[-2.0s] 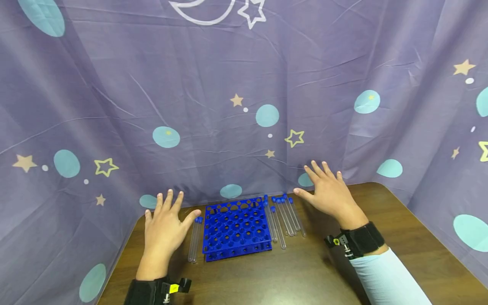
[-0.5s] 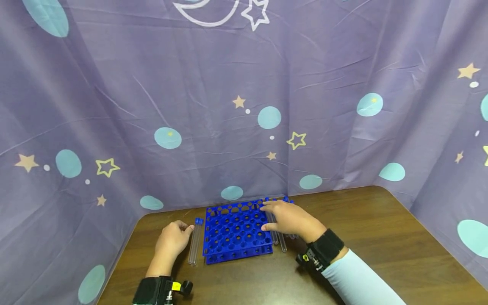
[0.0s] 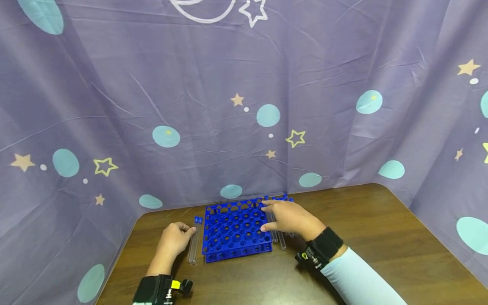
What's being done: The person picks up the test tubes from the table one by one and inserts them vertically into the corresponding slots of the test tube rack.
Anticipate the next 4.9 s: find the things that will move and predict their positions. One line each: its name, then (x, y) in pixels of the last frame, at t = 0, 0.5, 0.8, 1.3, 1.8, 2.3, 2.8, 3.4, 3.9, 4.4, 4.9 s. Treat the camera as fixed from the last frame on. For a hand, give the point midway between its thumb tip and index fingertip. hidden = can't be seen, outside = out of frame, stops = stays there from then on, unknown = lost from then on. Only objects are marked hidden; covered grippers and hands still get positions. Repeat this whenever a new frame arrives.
clear test tube with blue cap: (192, 240) (192, 240) (190, 240) (189, 242) (187, 239) (187, 237) (185, 231) (182, 222) (181, 215) (182, 211) (183, 204)
left hand: (187, 230) (190, 232) (187, 233) (187, 235) (184, 231) (185, 229) (180, 221) (175, 215) (174, 209) (175, 206) (175, 200)

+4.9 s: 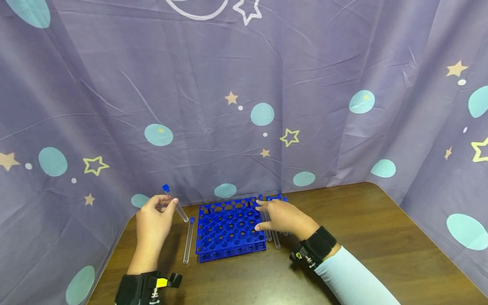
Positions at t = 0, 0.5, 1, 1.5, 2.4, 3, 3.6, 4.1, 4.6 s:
clear test tube with blue cap: (176, 203) (184, 190) (196, 191) (200, 196) (201, 203) stops
left hand: (168, 200) (176, 185) (190, 185) (193, 190) (194, 198) (195, 200) (192, 214) (195, 224) (194, 226)

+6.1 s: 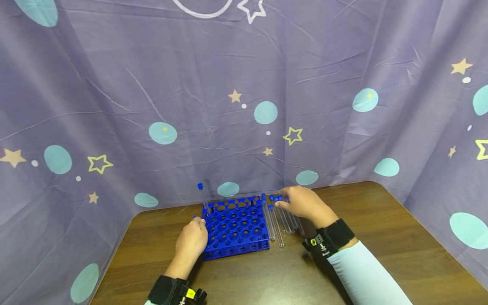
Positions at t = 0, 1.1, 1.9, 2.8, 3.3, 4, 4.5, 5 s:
clear test tube with blue cap: (297, 219) (297, 219) (300, 215) (301, 213) (298, 203) (286, 189) (268, 182) (244, 180)
right hand: (271, 200) (287, 207) (289, 209) (291, 205) (287, 194) (277, 180) (262, 174) (238, 174)

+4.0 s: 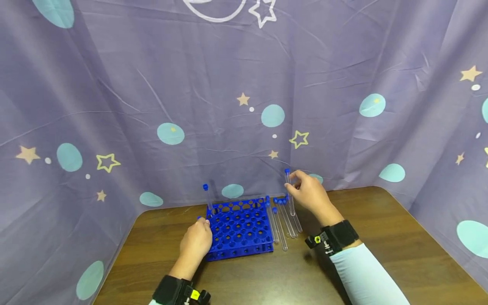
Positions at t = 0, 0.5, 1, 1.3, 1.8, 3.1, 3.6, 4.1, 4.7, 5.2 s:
clear test tube with blue cap: (291, 192) (273, 184) (249, 182) (237, 180) (221, 187) (220, 201) stops
right hand: (282, 182) (267, 176) (243, 176) (231, 175) (215, 181) (213, 195) (213, 196) (218, 193) (245, 185) (266, 187)

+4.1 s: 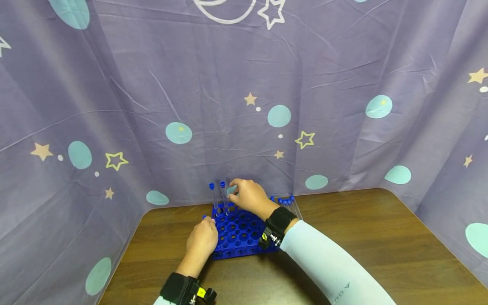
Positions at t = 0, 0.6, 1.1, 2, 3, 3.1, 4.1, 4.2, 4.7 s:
right hand: (223, 192) (250, 184) (271, 187) (292, 203) (292, 208) stops

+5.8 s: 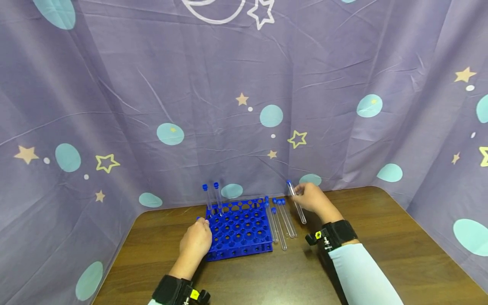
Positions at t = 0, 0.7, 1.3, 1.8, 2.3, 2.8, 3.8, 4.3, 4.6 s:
clear test tube with blue cap: (297, 202) (293, 195) (292, 189) (293, 186) (291, 184) (285, 182) (241, 181) (229, 187) (228, 191)
right hand: (288, 196) (287, 190) (289, 185) (289, 183) (287, 181) (280, 180) (236, 178) (223, 185) (222, 188)

